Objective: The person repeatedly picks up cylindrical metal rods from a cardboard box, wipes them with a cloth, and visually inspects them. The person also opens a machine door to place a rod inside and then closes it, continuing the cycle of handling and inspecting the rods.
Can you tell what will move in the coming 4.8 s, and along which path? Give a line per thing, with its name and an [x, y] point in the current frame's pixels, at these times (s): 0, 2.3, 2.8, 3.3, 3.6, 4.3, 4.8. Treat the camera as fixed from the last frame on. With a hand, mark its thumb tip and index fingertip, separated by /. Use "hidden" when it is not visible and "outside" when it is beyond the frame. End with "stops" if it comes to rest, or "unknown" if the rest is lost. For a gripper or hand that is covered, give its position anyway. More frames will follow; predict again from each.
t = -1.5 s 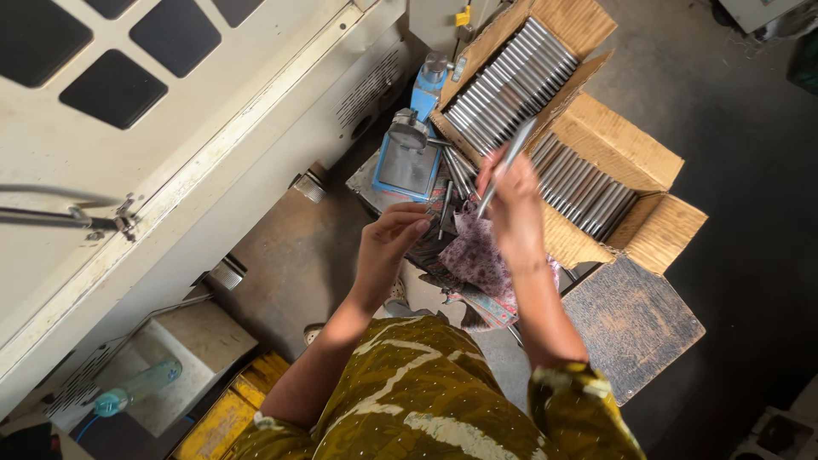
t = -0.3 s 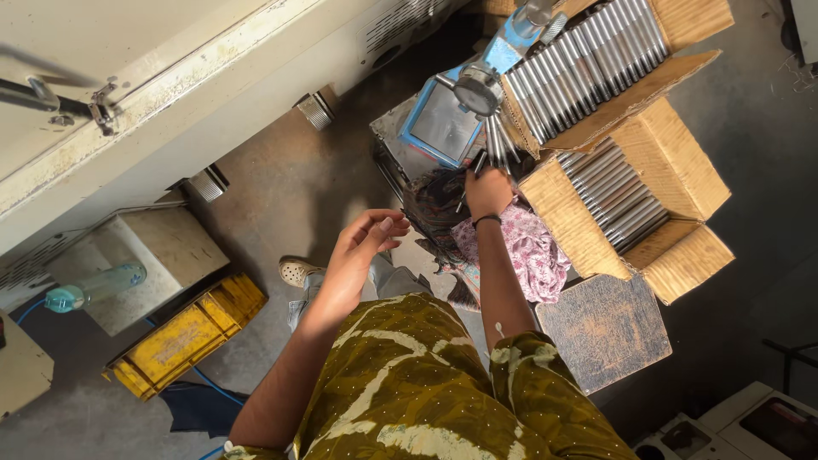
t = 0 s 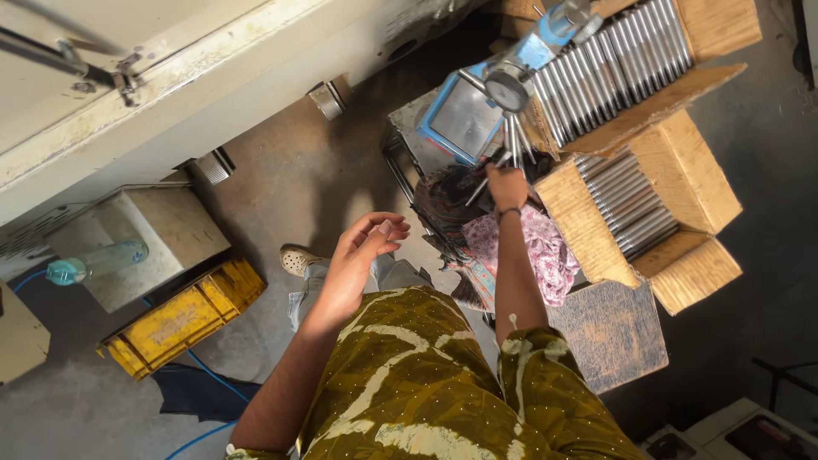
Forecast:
machined steel rod: [484, 183] hidden [503, 136] [535, 249] [519, 265] [474, 220] [378, 240]
small dark metal gauge: hidden hidden hidden [453, 194] [453, 186] [426, 220] [355, 245]
left hand: [386, 224]/[403, 222] [382, 242]/[398, 240] [390, 236]/[406, 233] [455, 202]/[450, 185] [456, 202]/[445, 176] [422, 195]/[432, 201] [333, 213]/[356, 228]

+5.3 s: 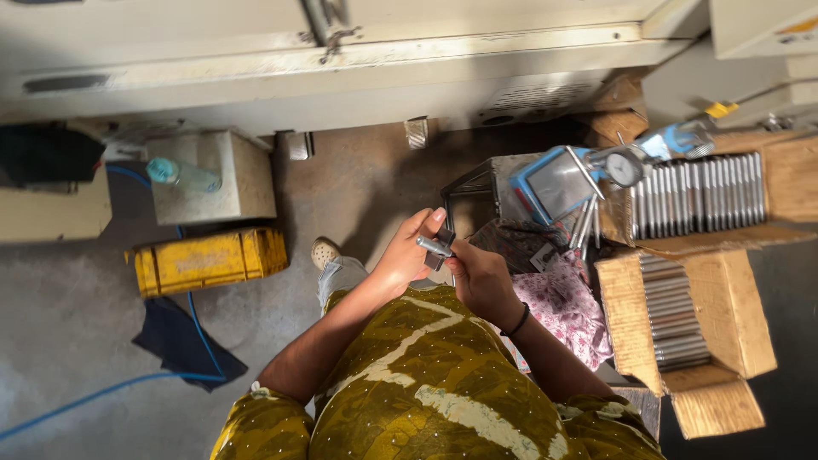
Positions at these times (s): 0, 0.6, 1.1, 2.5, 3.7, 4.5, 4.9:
machined steel rod: [446, 253] [549, 301] [551, 362] [560, 365] [443, 228] [430, 225] [425, 229]
small dark metal gauge: [440, 249] [488, 244] [507, 237] hidden hidden hidden hidden
flat notched metal gauge: [544, 257] [544, 257] [544, 257] [551, 253] [398, 237] [395, 229] [391, 231]
left hand: [438, 211]/[438, 237] [500, 239]/[499, 242] [510, 244]/[508, 230] [513, 277]/[524, 266] [390, 204]/[404, 222] [388, 196]/[404, 205] [385, 197]/[401, 208]
right hand: [448, 258]/[446, 246] [545, 303]/[533, 321] [555, 362]/[533, 373] [564, 367]/[541, 374] [441, 240]/[443, 227] [427, 236]/[428, 215] [429, 238]/[425, 218]

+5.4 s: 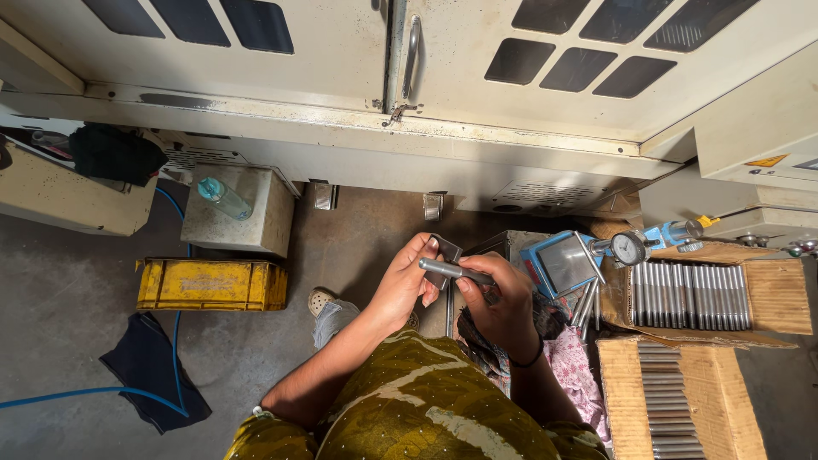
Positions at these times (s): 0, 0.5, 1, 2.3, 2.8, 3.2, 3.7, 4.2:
machined steel rod: [458, 272] [446, 267] [443, 266] [555, 339] [602, 414] [613, 383] [515, 282] [457, 246]
flat notched metal gauge: [441, 259] [441, 261] [439, 263] [493, 292] [531, 338] [545, 335] hidden hidden
left hand: [430, 242]/[441, 253] [435, 244]/[444, 255] [431, 247]/[436, 259] [488, 281]/[489, 288] [536, 348]/[533, 333] [547, 335]/[549, 329] [488, 289]/[496, 262] [398, 232]/[396, 224]
right hand: [459, 279]/[464, 263] [454, 277]/[460, 271] [453, 277]/[459, 270] [559, 340]/[544, 343] [606, 427]/[585, 416] [617, 396]/[580, 371] [528, 287]/[476, 277] [466, 251]/[441, 260]

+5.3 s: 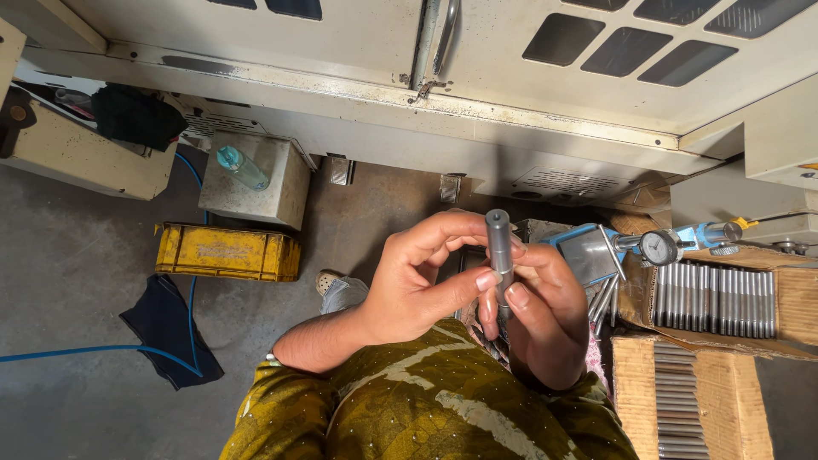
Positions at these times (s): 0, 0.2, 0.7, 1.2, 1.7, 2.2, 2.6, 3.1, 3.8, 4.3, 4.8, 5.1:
machined steel rod: [501, 262] [502, 253] [501, 253] [506, 252] [476, 226] [339, 217] [293, 205] [349, 190] [473, 250] [505, 262] [510, 271] [499, 278]
left hand: [487, 277]/[496, 232] [489, 275]/[501, 232] [490, 264]/[509, 220] [495, 268]/[503, 233] [467, 236]/[472, 191] [337, 235]/[316, 206] [288, 229]/[251, 191] [339, 206]/[317, 166] [461, 265]/[443, 248] [485, 278]/[469, 267] [493, 291]/[478, 273] [485, 287]/[472, 284]
right hand: [518, 294]/[508, 254] [512, 293]/[512, 250] [500, 274]/[518, 248] [517, 266]/[535, 237] [480, 242]/[501, 230] [357, 227]/[360, 199] [317, 219]/[317, 187] [360, 206]/[369, 185] [478, 255]/[497, 265] [510, 254]/[519, 282] [507, 256]/[523, 292] [502, 258]/[528, 293]

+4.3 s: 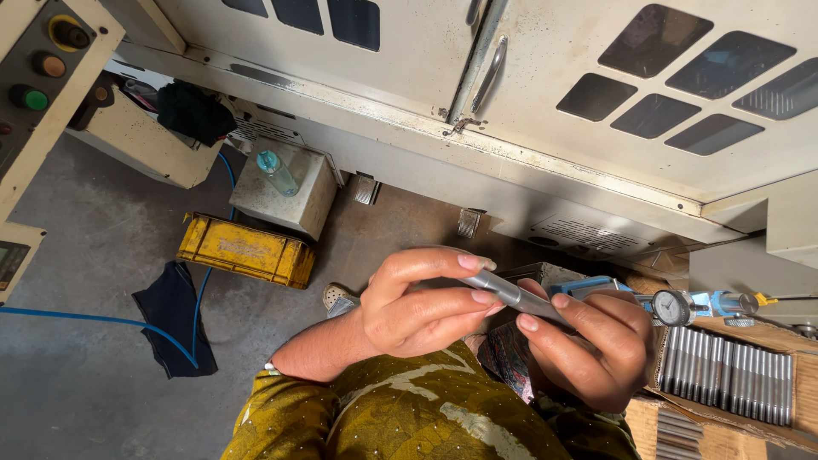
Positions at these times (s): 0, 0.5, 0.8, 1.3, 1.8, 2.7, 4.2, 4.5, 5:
machined steel rod: [518, 295] [521, 305] [510, 309] [505, 308] [502, 306] [467, 258] [623, 421] [763, 395] [727, 395]
left hand: [496, 307]/[484, 292] [503, 321]/[491, 300] [496, 316]/[485, 309] [505, 321]/[468, 322] [502, 321]/[452, 322] [460, 258]/[476, 236] [572, 357]/[575, 359] [540, 313]/[546, 326] [554, 328]/[558, 336]
right hand: [523, 290]/[529, 316] [520, 292]/[532, 327] [515, 292]/[536, 327] [524, 318]/[541, 327] [521, 323]/[525, 334] [490, 265]/[469, 257] [631, 429]/[625, 414] [759, 385]/[771, 386] [700, 397]/[701, 392]

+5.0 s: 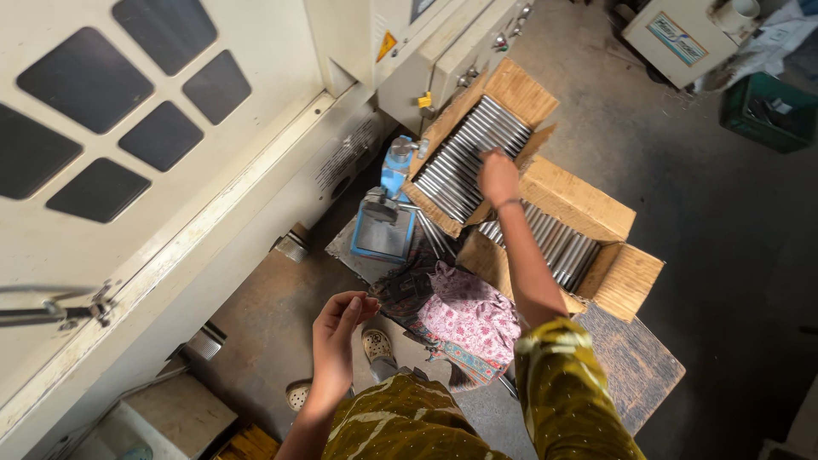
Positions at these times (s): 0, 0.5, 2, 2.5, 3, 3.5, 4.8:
steel rod with dark shank: hidden hidden [550, 267] [563, 301] [348, 325] [115, 459] [123, 425]
left hand: [355, 301]/[367, 296] [483, 297]/[479, 292] [485, 314]/[489, 313] [481, 327]/[477, 284] [310, 380]/[289, 367] outside outside
right hand: [484, 170]/[481, 166] [569, 288]/[566, 282] [541, 263]/[550, 271] [611, 304]/[571, 297] [380, 290]/[358, 304] [131, 388]/[132, 422] [141, 362]/[128, 393]

